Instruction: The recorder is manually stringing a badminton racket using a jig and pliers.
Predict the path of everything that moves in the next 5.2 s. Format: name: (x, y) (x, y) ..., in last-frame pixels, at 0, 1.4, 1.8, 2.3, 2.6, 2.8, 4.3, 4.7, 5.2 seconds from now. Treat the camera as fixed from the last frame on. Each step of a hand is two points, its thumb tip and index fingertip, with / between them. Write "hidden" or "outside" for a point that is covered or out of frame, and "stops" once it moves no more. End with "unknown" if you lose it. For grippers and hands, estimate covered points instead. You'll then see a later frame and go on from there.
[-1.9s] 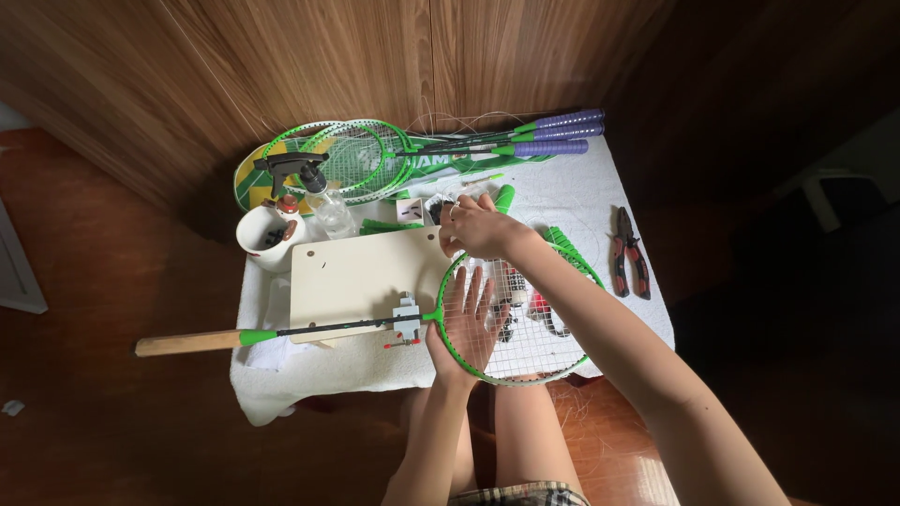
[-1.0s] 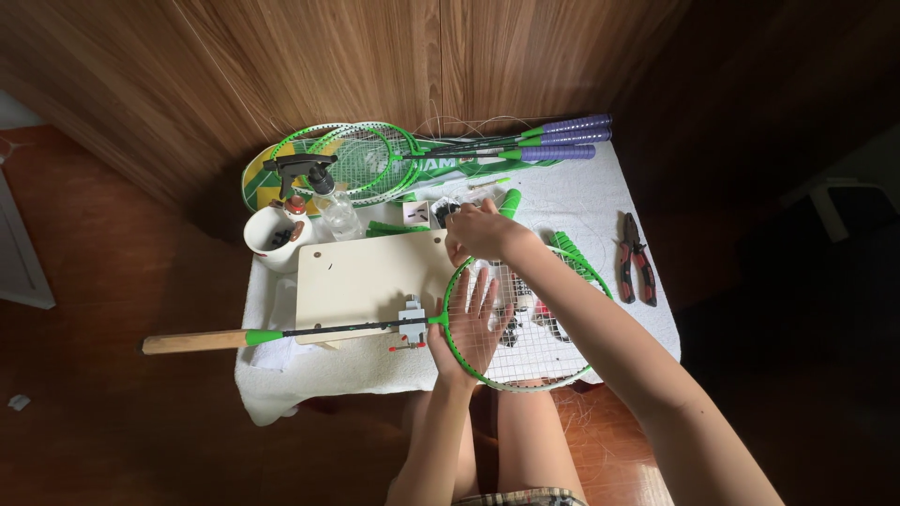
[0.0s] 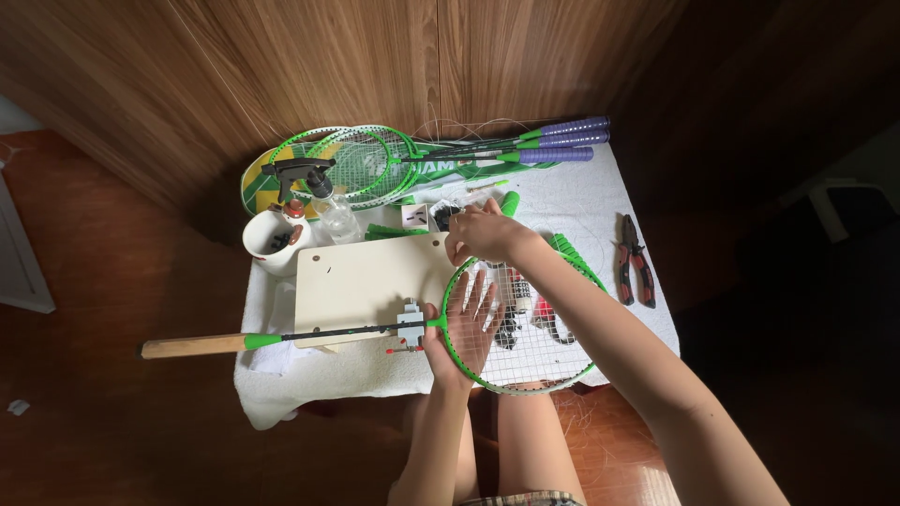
thin white racket string: (461, 263) (460, 274) (457, 286) (456, 287) (453, 290) (462, 276) (462, 286) stops
right hand: (460, 265)/(461, 266) (456, 273)/(457, 271) (464, 288)/(460, 286) (475, 282)/(448, 274) (467, 282)/(447, 269) (472, 272)/(455, 267) (468, 288)/(457, 283) (471, 294)/(460, 289) (465, 295)/(460, 287)

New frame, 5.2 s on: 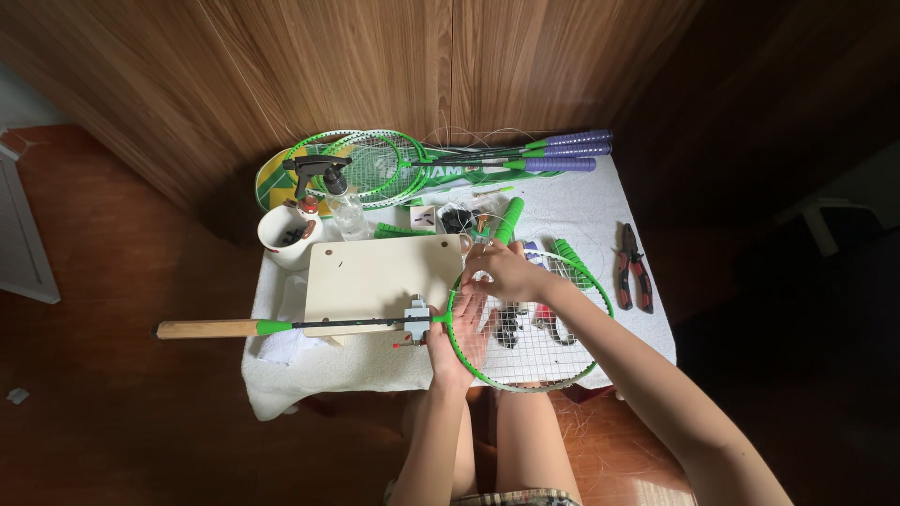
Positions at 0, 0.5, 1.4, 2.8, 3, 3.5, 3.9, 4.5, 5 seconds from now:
thin white racket string: (468, 284) (466, 279) (470, 278) (465, 285) (465, 284) (465, 285) (466, 284) (462, 288) (455, 296)
left hand: (431, 302)/(471, 286) (438, 306)/(466, 283) (439, 306)/(465, 285) (433, 310)/(466, 288) (434, 310)/(468, 289) (434, 309)/(466, 289) (435, 310)/(467, 289) (431, 315)/(461, 294) (435, 318)/(457, 298)
right hand: (470, 291)/(466, 284) (477, 291)/(478, 282) (478, 287)/(478, 278) (467, 289)/(460, 286) (465, 289)/(463, 285) (461, 298)/(449, 269) (467, 291)/(452, 272) (460, 303)/(450, 276) (456, 305)/(450, 300)

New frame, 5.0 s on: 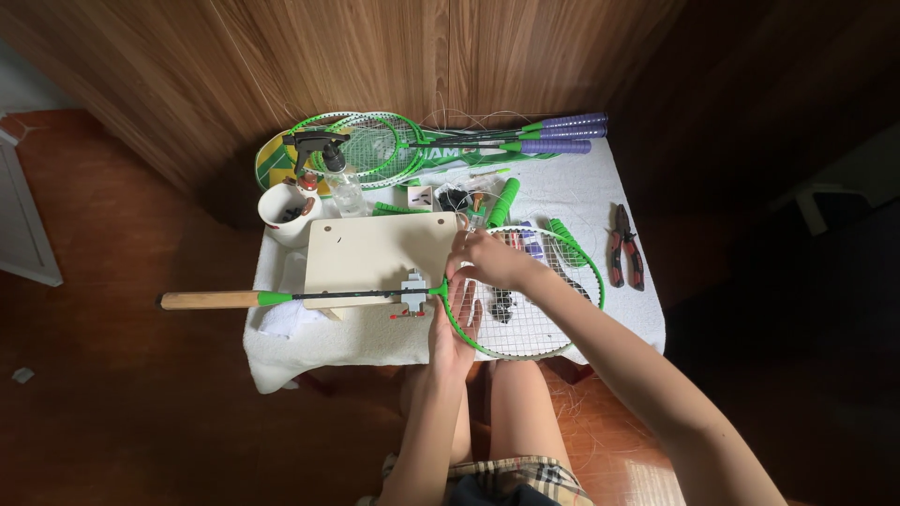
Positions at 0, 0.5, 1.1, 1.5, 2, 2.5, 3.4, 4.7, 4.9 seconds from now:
thin white racket string: (454, 275) (454, 282) (459, 284) (458, 283) (461, 287) (455, 295) (458, 294) stops
left hand: (435, 296)/(456, 278) (435, 294)/(456, 279) (438, 295)/(463, 282) (428, 301)/(456, 286) (428, 304)/(455, 288) (439, 304)/(461, 287) (442, 308)/(458, 295) stops
right hand: (455, 283)/(450, 278) (459, 281)/(452, 280) (459, 283)/(459, 273) (464, 289)/(456, 268) (461, 291)/(457, 285) (469, 292)/(458, 292) (459, 298)/(458, 277) (465, 302)/(459, 300) (466, 305)/(458, 302)

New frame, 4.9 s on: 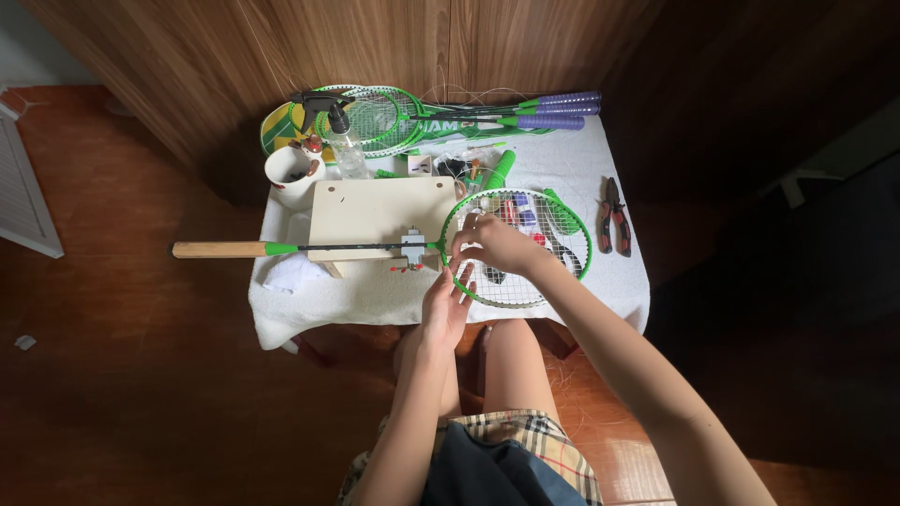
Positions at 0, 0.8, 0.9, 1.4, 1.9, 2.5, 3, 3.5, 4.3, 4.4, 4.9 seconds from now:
thin white racket string: (456, 259) (458, 260) (457, 260) (460, 261) (457, 264) (451, 268) (454, 274) (459, 300) (467, 264) stops
left hand: (444, 270)/(455, 259) (445, 271)/(458, 263) (444, 272)/(458, 262) (443, 275)/(455, 266) (442, 276)/(451, 267) (444, 276)/(451, 270) (446, 275)/(454, 270) (447, 275)/(454, 276) (449, 285)/(457, 291) (441, 284)/(449, 286) (437, 271)/(458, 270)
right hand: (462, 260)/(454, 256) (454, 263)/(460, 254) (453, 263)/(460, 254) (463, 264)/(466, 254) (457, 268)/(458, 258) (455, 271)/(452, 264) (469, 273)/(457, 271) (485, 314)/(471, 310) (478, 266)/(473, 259) (478, 257)/(473, 248) (473, 256)/(469, 248)

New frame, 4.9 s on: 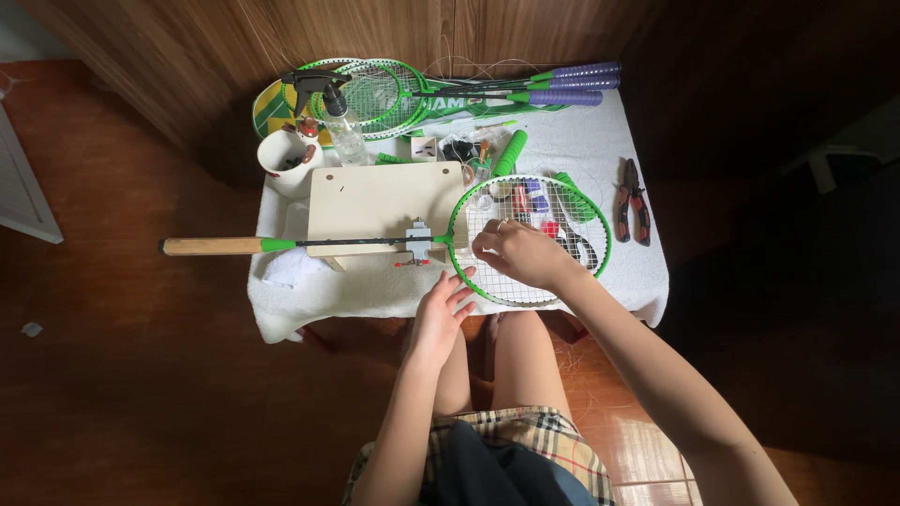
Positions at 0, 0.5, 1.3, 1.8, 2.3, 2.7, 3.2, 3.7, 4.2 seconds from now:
thin white racket string: (474, 260) (466, 272) (466, 304) (476, 288) stops
left hand: (443, 273)/(466, 271) (455, 280)/(465, 278) (473, 302)/(481, 310) (473, 297)/(482, 306) (462, 301)/(468, 300) (466, 297)/(478, 297) (470, 293)/(483, 301) (462, 287)/(472, 287) (465, 282)/(474, 283)
right hand: (482, 259)/(479, 249) (477, 269)/(472, 261) (493, 319)/(477, 311) (486, 286)/(479, 281) (491, 279)/(484, 268) (490, 280)/(486, 274) (487, 287)/(482, 283) (484, 293)/(479, 282) (484, 286)/(484, 275)

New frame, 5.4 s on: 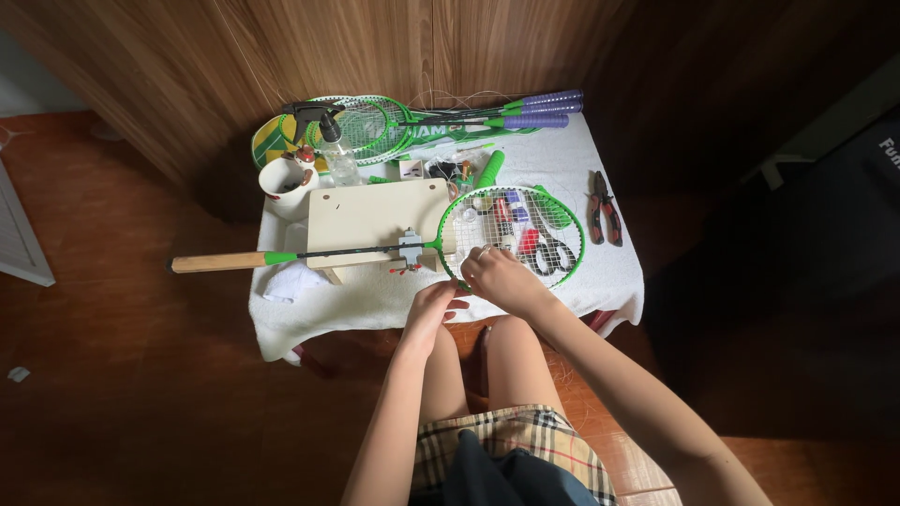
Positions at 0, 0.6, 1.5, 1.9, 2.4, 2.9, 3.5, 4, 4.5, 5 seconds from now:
red and black pliers: (602, 208) (602, 208) (602, 208) (602, 208) (602, 208) (602, 208) (602, 208) (591, 206) (631, 257) (484, 343)
thin white racket string: (463, 281) (463, 280) (463, 281) (460, 283) (455, 285) (448, 282) (447, 303) (448, 296) hidden hidden
left hand: (453, 282)/(464, 286) (455, 280)/(465, 288) (456, 278)/(465, 288) (455, 280)/(464, 290) (445, 272)/(459, 289) (448, 273)/(457, 292) (453, 277)/(461, 295) (448, 298)/(447, 304) (417, 342)/(422, 337) (393, 374)/(403, 373)
right hand: (469, 280)/(472, 272) (474, 286)/(467, 273) (473, 283)/(472, 277) (469, 285)/(473, 280) (473, 293)/(457, 283) (471, 302)/(452, 287) (471, 324)/(459, 315) (575, 223)/(605, 212) (639, 269)/(619, 269) (505, 368)/(490, 376)

